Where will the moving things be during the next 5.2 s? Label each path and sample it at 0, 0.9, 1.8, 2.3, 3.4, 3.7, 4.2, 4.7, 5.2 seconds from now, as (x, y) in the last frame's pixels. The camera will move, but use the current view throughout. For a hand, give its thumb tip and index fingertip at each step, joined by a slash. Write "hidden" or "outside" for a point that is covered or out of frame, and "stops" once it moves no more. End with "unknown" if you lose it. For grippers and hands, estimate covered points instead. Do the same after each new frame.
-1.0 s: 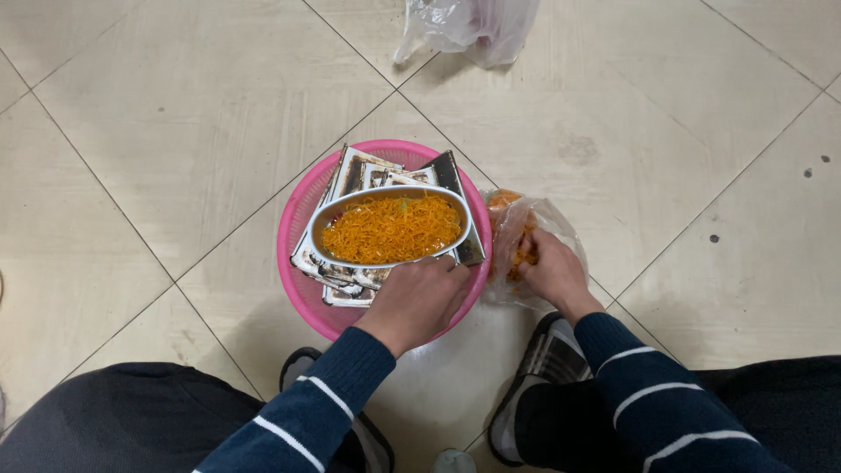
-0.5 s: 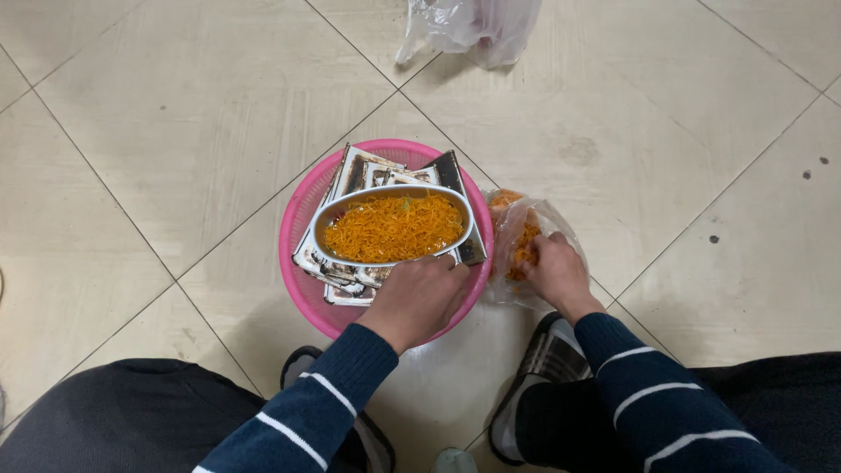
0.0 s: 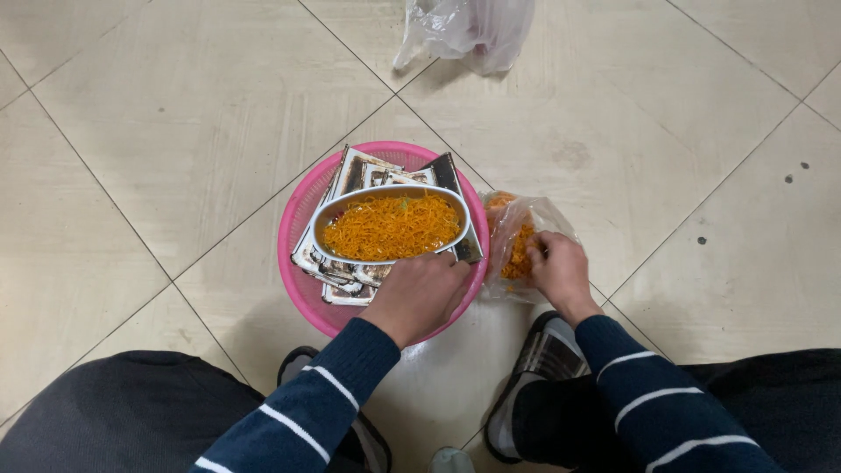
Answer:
handful of orange shredded carrot: (536, 250) (522, 222) (419, 212) (416, 209) stops
left hand: (460, 288)/(456, 278) (466, 254)/(467, 225) (401, 226)/(409, 205) (395, 220)/(408, 212) (395, 211)/(402, 210) (387, 213)/(398, 202) (404, 218)/(407, 211) (399, 211)/(403, 210) (395, 207)/(398, 209)
right hand: (530, 252)/(530, 246) (536, 201)/(532, 205) (420, 219)/(420, 220) (431, 203)/(420, 204) (425, 209)/(416, 206) (432, 207)/(424, 200) (423, 213)/(419, 200) (423, 211)/(415, 206) (425, 196)/(413, 208)

